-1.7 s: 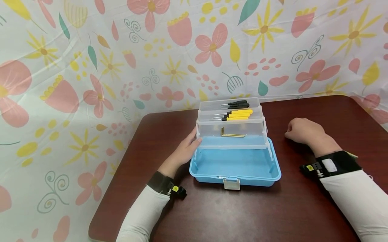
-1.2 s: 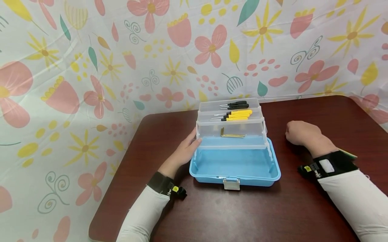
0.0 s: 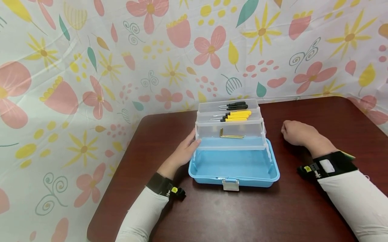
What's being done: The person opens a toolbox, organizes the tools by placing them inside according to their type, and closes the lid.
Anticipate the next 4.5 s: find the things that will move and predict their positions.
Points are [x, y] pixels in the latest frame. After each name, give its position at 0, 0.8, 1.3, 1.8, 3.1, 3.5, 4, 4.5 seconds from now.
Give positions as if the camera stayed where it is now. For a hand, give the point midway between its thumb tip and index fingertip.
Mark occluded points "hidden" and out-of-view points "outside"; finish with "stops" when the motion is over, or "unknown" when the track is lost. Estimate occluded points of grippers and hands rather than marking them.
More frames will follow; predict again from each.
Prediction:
small silver hex key: hidden [278, 121] [276, 116] [269, 116] [251, 136] [245, 139] [241, 136] [229, 132]
right hand: [291, 131] [285, 125] [283, 120] [276, 119] [260, 142] [255, 145] [251, 142] [239, 136]

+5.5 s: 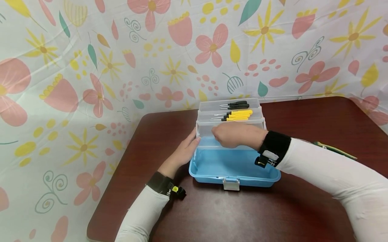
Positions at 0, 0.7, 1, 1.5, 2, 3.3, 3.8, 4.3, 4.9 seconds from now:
right hand: [221, 139] [220, 137] [220, 136] [219, 136] [226, 139] [299, 135] [322, 143] [327, 148] [327, 151]

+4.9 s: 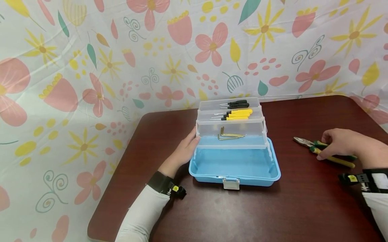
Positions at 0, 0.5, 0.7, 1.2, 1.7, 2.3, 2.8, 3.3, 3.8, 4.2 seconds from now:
green and yellow pliers: [318, 147] [318, 148] [318, 148] [318, 148] [318, 147] [318, 148] [316, 147] [313, 142] [306, 140] [302, 141]
right hand: [327, 151] [328, 151] [327, 152] [327, 150] [327, 150] [326, 152] [324, 149] [320, 146] [313, 144] [308, 145]

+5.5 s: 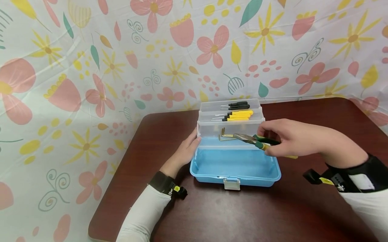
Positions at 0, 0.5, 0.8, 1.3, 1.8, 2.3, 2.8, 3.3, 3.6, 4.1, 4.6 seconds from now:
green and yellow pliers: [261, 143] [236, 147] [227, 155] [224, 163] [225, 167] [226, 170] stops
right hand: [270, 147] [246, 149] [235, 157] [231, 165] [232, 170] stops

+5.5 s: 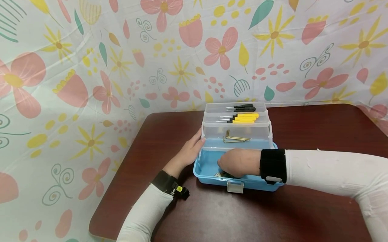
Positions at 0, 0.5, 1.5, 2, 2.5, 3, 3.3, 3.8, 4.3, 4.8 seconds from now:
green and yellow pliers: [229, 175] [238, 168] stops
right hand: [235, 172] [230, 170] [258, 103] [275, 101] [272, 112] [273, 118] stops

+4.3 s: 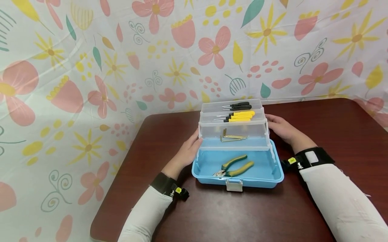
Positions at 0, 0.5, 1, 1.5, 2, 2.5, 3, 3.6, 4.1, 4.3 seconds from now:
left hand: [207, 131] [207, 131] [206, 131] [206, 130] [206, 132] [206, 136] [210, 147] stops
right hand: [267, 117] [267, 116] [267, 114] [268, 112] [268, 111] [271, 110] [274, 108] [274, 106] [275, 104] [275, 103]

